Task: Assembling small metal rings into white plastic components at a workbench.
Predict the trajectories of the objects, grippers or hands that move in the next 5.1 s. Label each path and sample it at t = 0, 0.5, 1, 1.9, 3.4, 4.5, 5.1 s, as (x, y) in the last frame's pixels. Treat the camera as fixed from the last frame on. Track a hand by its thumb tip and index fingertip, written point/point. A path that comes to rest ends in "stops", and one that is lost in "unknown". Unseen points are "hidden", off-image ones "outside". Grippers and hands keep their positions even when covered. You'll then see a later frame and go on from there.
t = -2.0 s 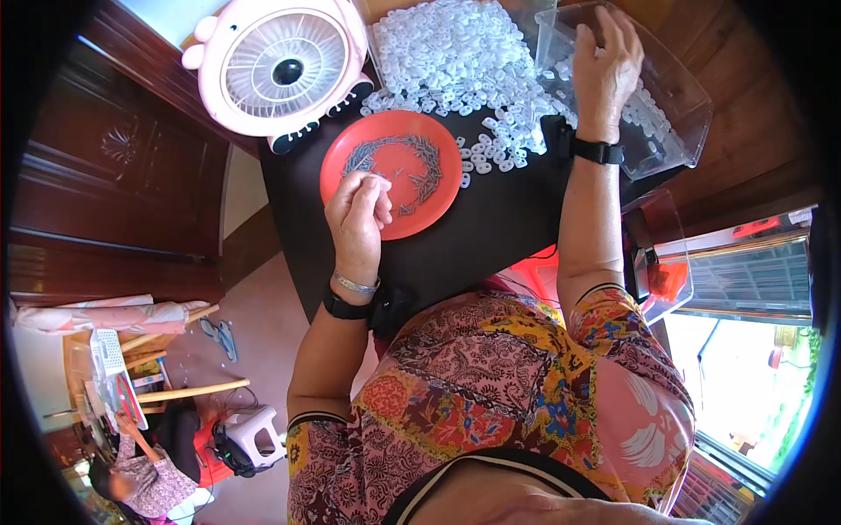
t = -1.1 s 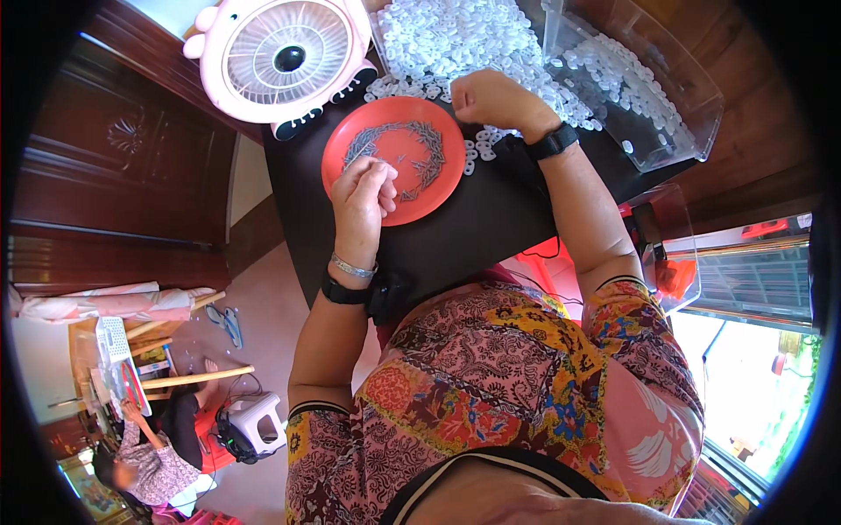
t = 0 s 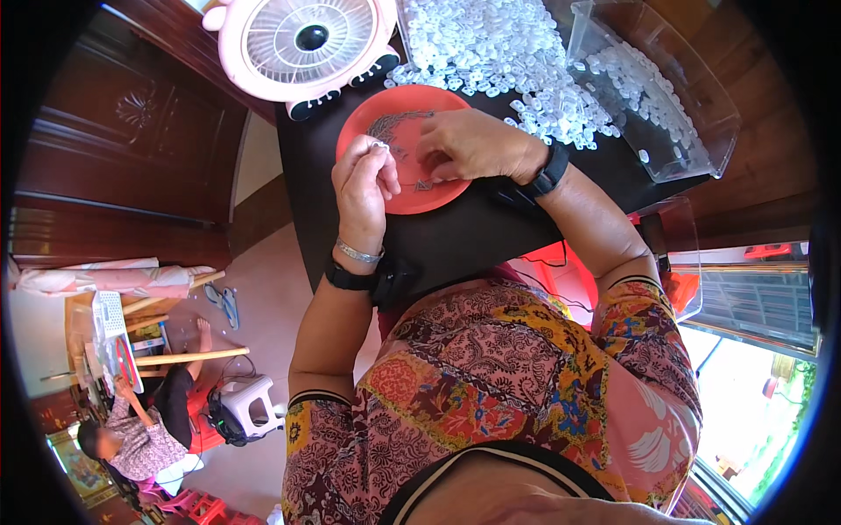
small white plastic two-hole insert: (380, 144) (384, 147) (388, 147) (402, 148) (403, 151) (409, 155) (402, 150)
left hand: (377, 147)/(388, 159) (381, 149)/(392, 163) (384, 149)/(395, 161) (399, 151)/(411, 163) (401, 154)/(409, 168) stops
right hand: (435, 171)/(428, 158) (435, 169)/(437, 159) (429, 153)/(429, 145) (407, 139)/(406, 144) (404, 141)/(409, 149) (492, 80)/(491, 82) (442, 105)/(442, 102)

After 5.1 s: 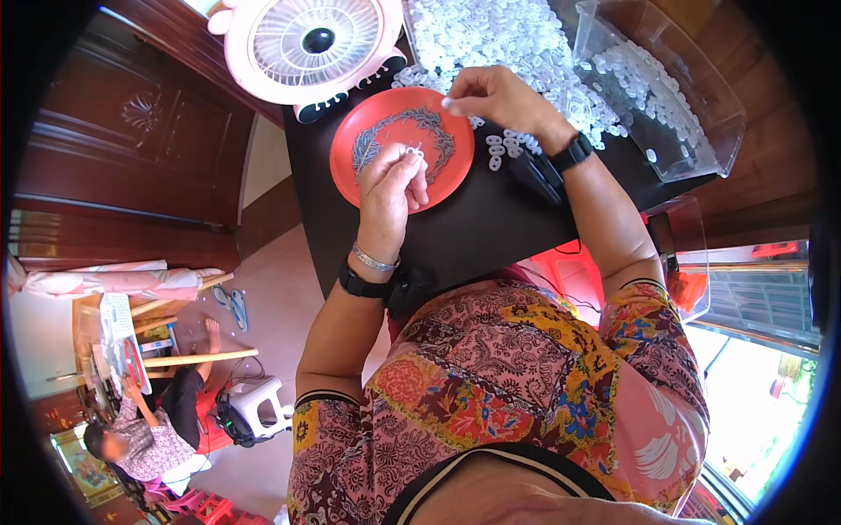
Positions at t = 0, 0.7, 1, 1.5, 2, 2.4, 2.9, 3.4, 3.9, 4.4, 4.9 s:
translucent white oval plastic shell: (447, 102) (413, 144) (412, 145) (414, 145) (423, 133) (422, 136) (422, 138) (421, 146) (415, 158) stops
left hand: (411, 155)/(420, 171) (400, 150)/(417, 163) (396, 152)/(415, 164) (399, 152)/(416, 167) (405, 151)/(411, 165) (408, 152)/(414, 170) (411, 155)/(416, 170) (412, 153)/(421, 170) (402, 150)/(420, 163) (397, 147)/(416, 153) (401, 149)/(419, 156)
right hand: (453, 107)/(453, 103) (424, 144)/(420, 145) (422, 145)/(417, 146) (426, 148)/(408, 143) (426, 131)/(413, 130) (426, 131)/(412, 129) (425, 138)/(413, 133) (422, 142)/(413, 142) (420, 156)/(409, 145) (420, 172)/(403, 141) (422, 174)/(409, 150)

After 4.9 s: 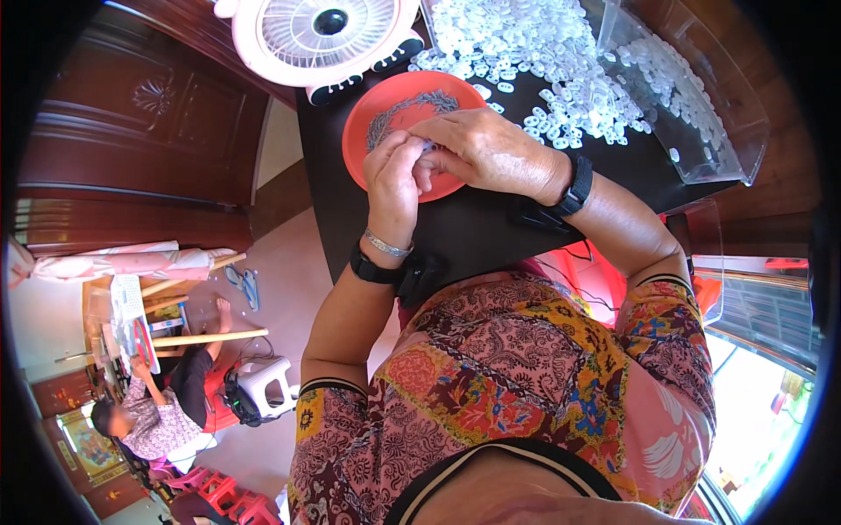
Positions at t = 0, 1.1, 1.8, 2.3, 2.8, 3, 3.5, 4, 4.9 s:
small white plastic two-hole insert: hidden hidden hidden (494, 107) (494, 107) (494, 107) (494, 107) (465, 115) (413, 134)
right hand: (434, 163)/(421, 138) (430, 152)/(408, 128) (434, 158)/(425, 134) (433, 160)/(436, 147) outside (547, 15)/(547, 6) (487, 81)/(485, 76) (500, 100)/(500, 96) (463, 132)/(461, 121)

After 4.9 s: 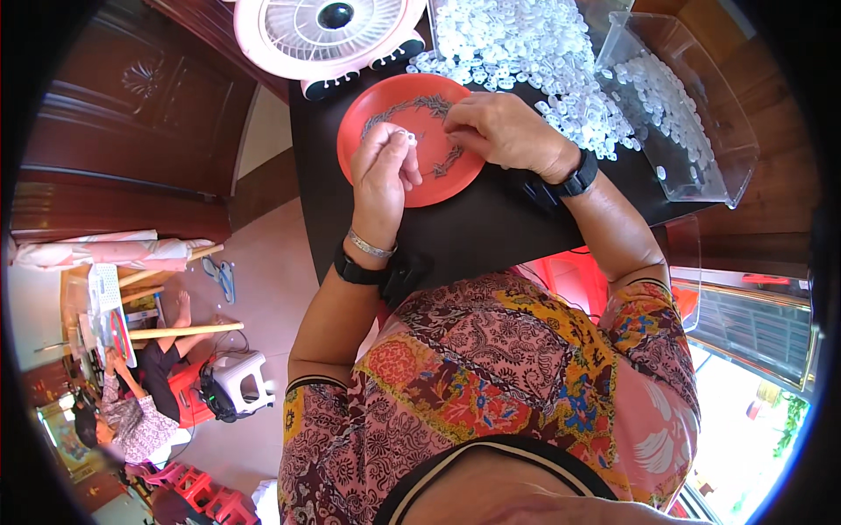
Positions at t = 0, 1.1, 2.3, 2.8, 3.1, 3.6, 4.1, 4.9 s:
left hand: (399, 136)/(415, 147) (415, 147)/(422, 155) unknown
right hand: (458, 139)/(456, 128) (453, 156)/(451, 148) (450, 178)/(448, 173) (458, 130)/(446, 119) (451, 138)/(448, 131) (453, 124)/(450, 116) (452, 138)/(454, 134) (442, 133)/(431, 129)

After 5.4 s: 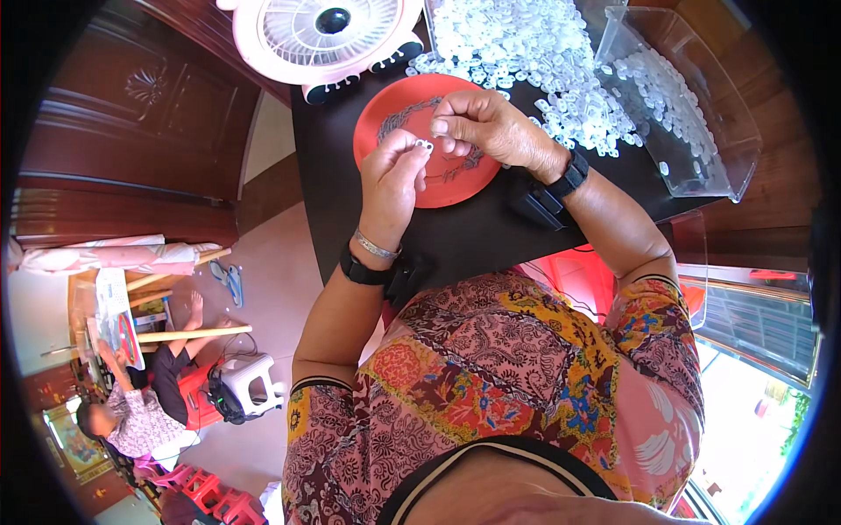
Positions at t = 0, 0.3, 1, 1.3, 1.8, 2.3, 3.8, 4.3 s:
translucent white oval plastic shell: hidden hidden hidden hidden hidden hidden (465, 93) (423, 140)
right hand: (436, 126)/(437, 136) (430, 134)/(435, 145) (429, 130)/(434, 143) (428, 134)/(435, 145) (425, 139)/(440, 151) (435, 140)/(440, 143) (470, 95)/(461, 88) (434, 141)/(420, 134)

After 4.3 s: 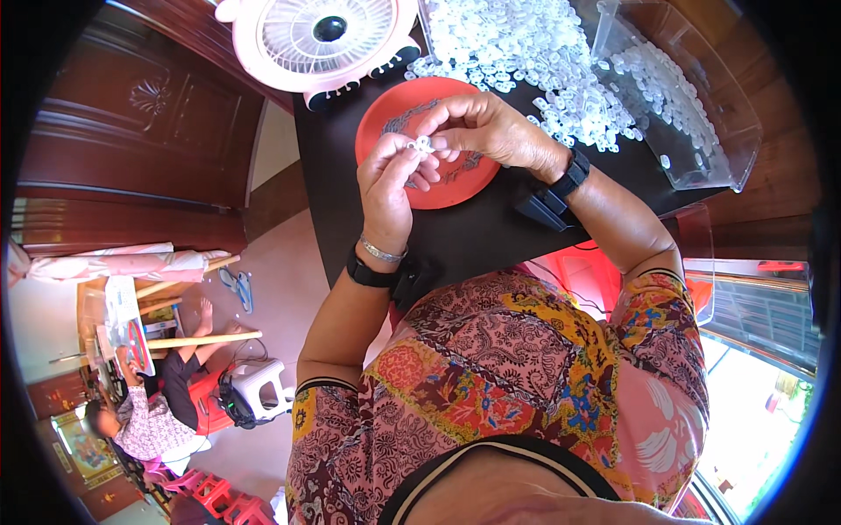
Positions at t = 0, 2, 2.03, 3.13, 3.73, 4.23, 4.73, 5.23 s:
right hand: (434, 143)/(420, 136) (438, 133)/(425, 129) (438, 134)/(425, 129) (435, 149)/(421, 133) (433, 161)/(417, 135) (433, 165)/(418, 139) stops

